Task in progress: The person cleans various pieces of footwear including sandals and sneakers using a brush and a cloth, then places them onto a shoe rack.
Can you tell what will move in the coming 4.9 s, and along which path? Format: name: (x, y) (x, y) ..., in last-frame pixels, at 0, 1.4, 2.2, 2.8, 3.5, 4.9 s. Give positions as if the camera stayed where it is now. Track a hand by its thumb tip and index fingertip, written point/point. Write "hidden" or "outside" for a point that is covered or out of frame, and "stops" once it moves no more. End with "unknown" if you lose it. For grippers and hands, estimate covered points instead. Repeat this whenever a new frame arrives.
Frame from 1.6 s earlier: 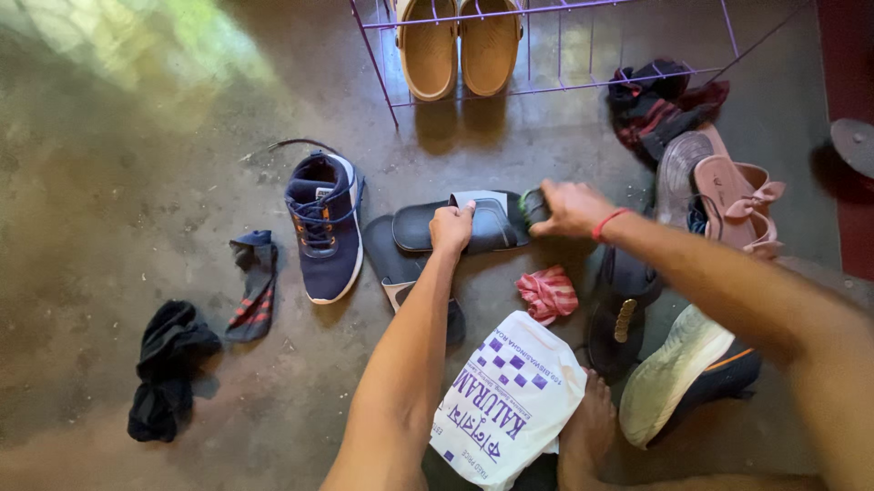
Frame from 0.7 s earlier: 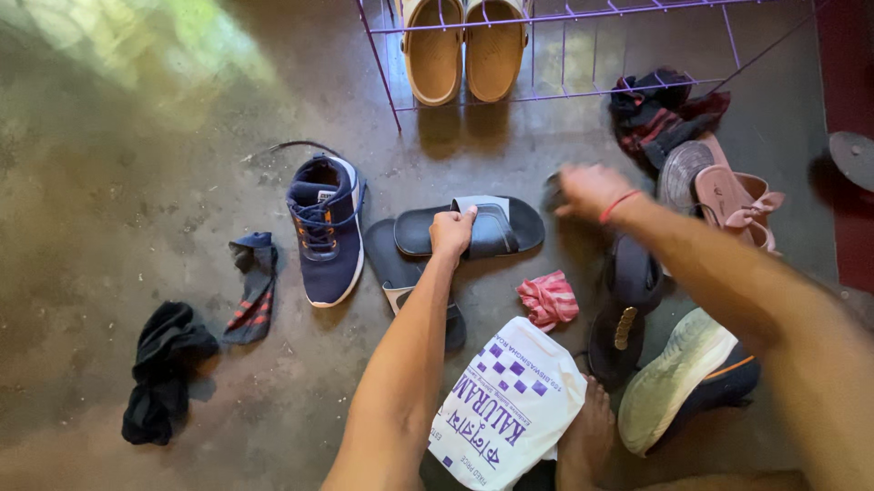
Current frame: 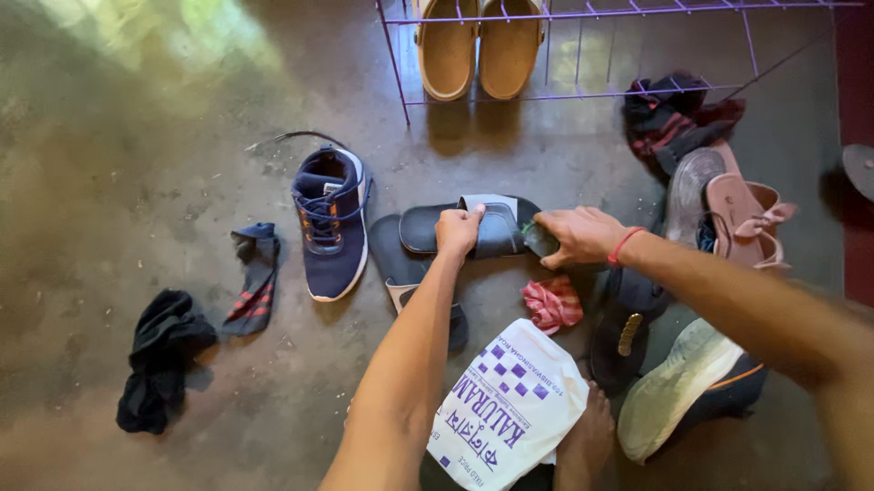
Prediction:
black brush with green bristles: (541, 239) (552, 230) (553, 225) (555, 218) (539, 202) (559, 224)
right hand: (544, 265)/(539, 221) (562, 253)/(551, 212) (565, 251)/(546, 208) (535, 213)/(568, 184) (519, 199)/(558, 166) (536, 220)/(571, 188)

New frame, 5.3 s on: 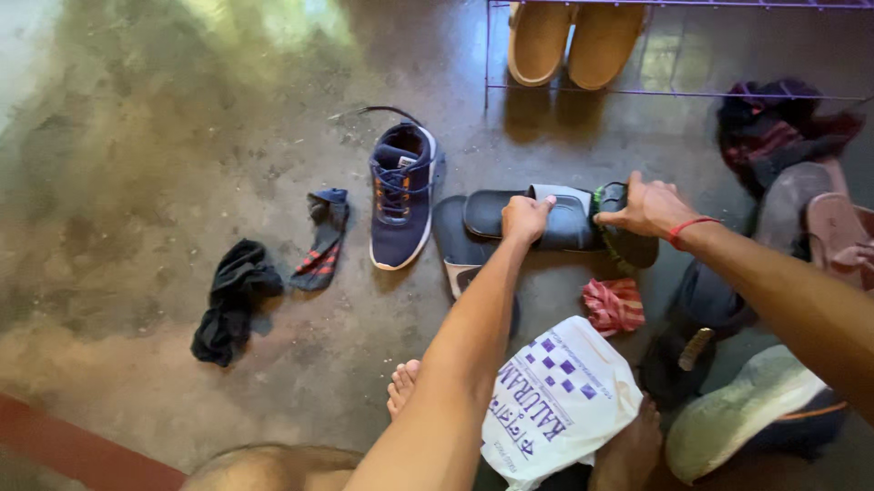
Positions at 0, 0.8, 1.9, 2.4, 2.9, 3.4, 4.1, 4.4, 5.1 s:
black slide sandal with grey strap: (539, 220) (530, 218) (538, 220) (536, 220) (541, 218) (533, 225) (526, 222) (527, 220) (576, 224)
black brush with green bristles: (623, 225) (592, 213) (640, 217) (633, 232) (633, 235) (633, 235) (588, 222) (616, 218) (683, 187)
left hand: (554, 198)/(540, 218) (544, 199)/(529, 219) (549, 198)/(534, 220) (548, 199)/(535, 216) (551, 196)/(536, 210) (538, 198)/(527, 216) (540, 202)/(528, 220) (541, 202)/(528, 222) (585, 222)/(572, 214)
right hand: (598, 221)/(639, 187) (580, 201)/(619, 181) (616, 215)/(657, 184) (614, 225)/(647, 198) (478, 76)/(463, 65) (445, 194)/(439, 186) (562, 207)/(601, 181) (589, 212)/(627, 181) (650, 181)/(697, 147)

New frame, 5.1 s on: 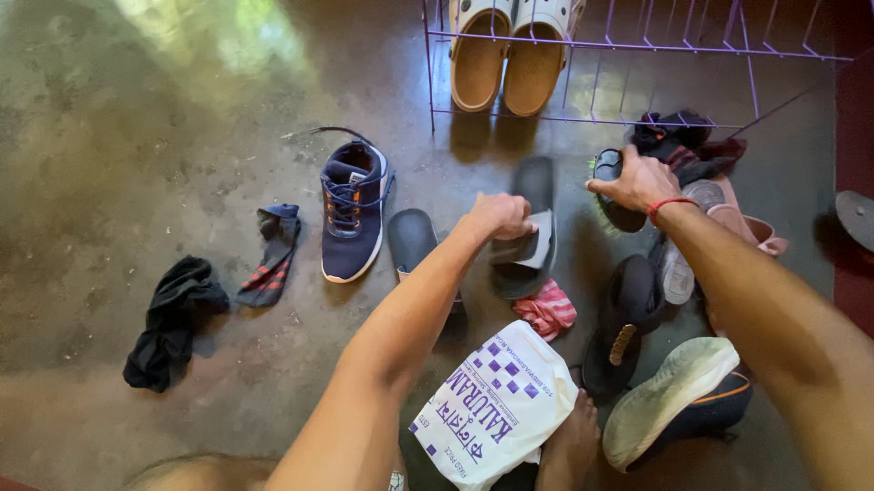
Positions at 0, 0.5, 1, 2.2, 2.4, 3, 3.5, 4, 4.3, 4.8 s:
black slide sandal with grey strap: (526, 228) (508, 248) (501, 244) (507, 231) (504, 233) (511, 232) (519, 223) (526, 227) (527, 225) (504, 223)
black brush with green bristles: (615, 190) (539, 209) (532, 222) (559, 191) (539, 214) (540, 206) (585, 174) (589, 181) (625, 163) (621, 162)
left hand: (533, 225)/(522, 219) (531, 263)/(504, 194) (520, 271)/(490, 207) (524, 261)/(504, 203) (523, 259)/(504, 204) (528, 257)/(509, 199) (529, 255)/(510, 199) (535, 259)/(519, 204) (531, 247)/(541, 215) (509, 196)/(508, 210)
right hand: (588, 186)/(626, 157) (521, 214)/(542, 179) (514, 236)/(529, 199) (544, 197)/(573, 164) (524, 222)/(543, 186) (528, 216)/(547, 176) (570, 187)/(608, 154) (580, 197)/(607, 162) (604, 176)/(643, 141) (597, 159)/(632, 137)

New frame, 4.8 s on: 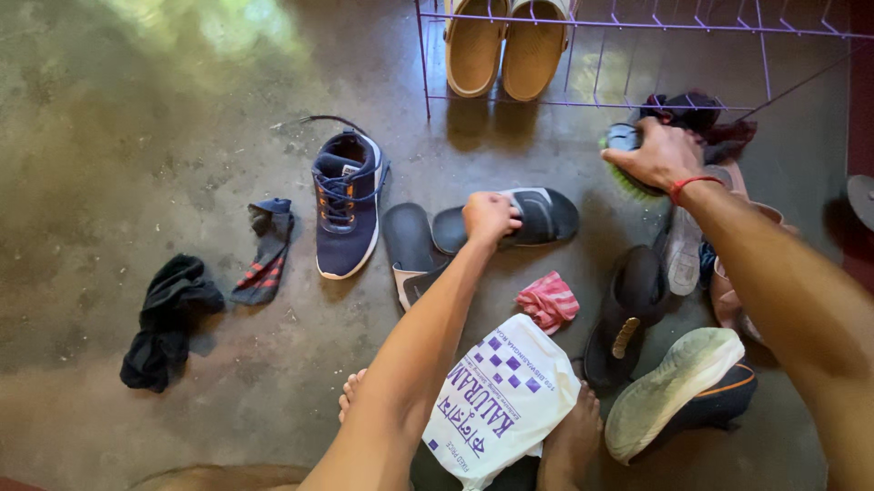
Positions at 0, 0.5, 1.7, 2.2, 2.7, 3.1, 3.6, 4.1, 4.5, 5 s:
black brush with green bristles: (631, 160) (539, 199) (546, 175) (580, 202) (549, 207) (559, 202) (520, 210) (540, 224) (528, 213) (524, 199)
left hand: (512, 193)/(511, 207) (484, 188)/(507, 193) (525, 211)/(508, 205) (488, 202)/(504, 213) (499, 199)/(523, 210) (496, 197)/(517, 210) (491, 194)/(529, 203) (494, 201)/(515, 210) (497, 205)/(527, 221) (478, 207)/(505, 207)
right hand: (604, 155)/(641, 131) (527, 212)/(539, 170) (525, 176)/(548, 138) (556, 200)/(578, 161) (537, 217)/(551, 176) (538, 197)/(562, 171) (507, 221)/(521, 181) (524, 220)/(561, 197) (516, 220)/(548, 187) (511, 202)/(542, 172)

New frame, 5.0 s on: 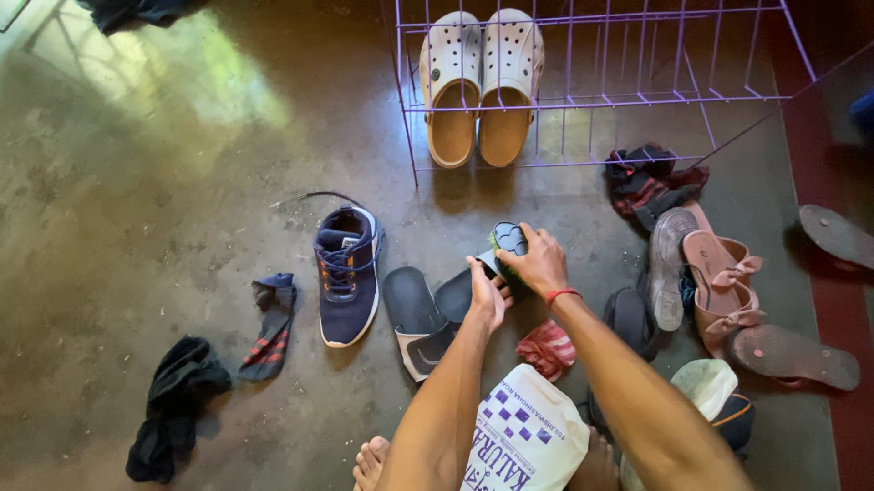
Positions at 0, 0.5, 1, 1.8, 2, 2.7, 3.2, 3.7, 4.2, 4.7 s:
black slide sandal with grey strap: (485, 280) (485, 271) (487, 270) (484, 268) (490, 269) (488, 274) (491, 271) (492, 274) (489, 273) (517, 276)
black brush with green bristles: (511, 250) (524, 250) (496, 252) (523, 248) (531, 236) (497, 250) (540, 244) (564, 237) (544, 231) (606, 199)
left hand: (468, 259)/(494, 255) (463, 252)/(489, 248) (463, 252)/(499, 255) (464, 247)/(489, 244) (465, 248)/(488, 246) (458, 252)/(493, 248) (459, 251)/(489, 248) (458, 252)/(486, 248) (463, 253)/(490, 250) (528, 275)/(523, 260)
right hand: (500, 253)/(524, 223) (512, 259)/(537, 226) (486, 265)/(510, 230) (510, 253)/(538, 222) (517, 238)/(549, 212) (487, 258)/(510, 227) (524, 246)/(557, 220) (548, 242)/(577, 210) (533, 241)/(555, 205) (598, 229)/(610, 174)

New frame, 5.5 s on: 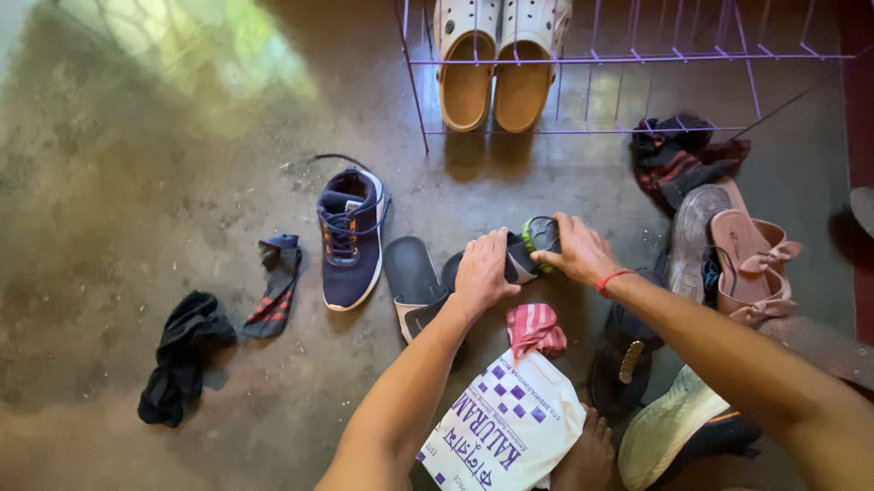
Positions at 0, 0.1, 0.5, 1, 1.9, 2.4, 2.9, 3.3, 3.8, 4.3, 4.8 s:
black slide sandal with grey strap: (508, 259) (512, 258) (514, 256) (516, 261) (527, 242) (505, 245) (487, 192) (469, 199) (452, 198) (460, 211) (458, 202)
black brush with green bristles: (545, 241) (557, 231) (620, 211) (641, 222) stops
red and pink striped cloth: (535, 329) (535, 329) (535, 329) (533, 327) (585, 208) (552, 187) (475, 98) (471, 83) (459, 64) (445, 78) (478, 75)
left hand: (516, 290)/(503, 230) (518, 286)/(506, 229) (511, 288)/(503, 226) (502, 287)/(514, 265) (522, 277)/(521, 222) (520, 255)/(505, 250) (451, 153)/(498, 158) (441, 136)/(510, 149) (418, 123)/(501, 125) (438, 137)/(514, 142) (422, 136)/(510, 161)
right hand: (536, 258)/(556, 218) (547, 244)/(573, 207) (605, 228)/(630, 189) (529, 341)/(523, 332) (587, 215)/(591, 209) (556, 201)/(554, 191) (498, 177)/(485, 151) (501, 165)/(481, 142) (499, 148)/(479, 122) (477, 148)/(466, 135) (470, 180)/(447, 157)

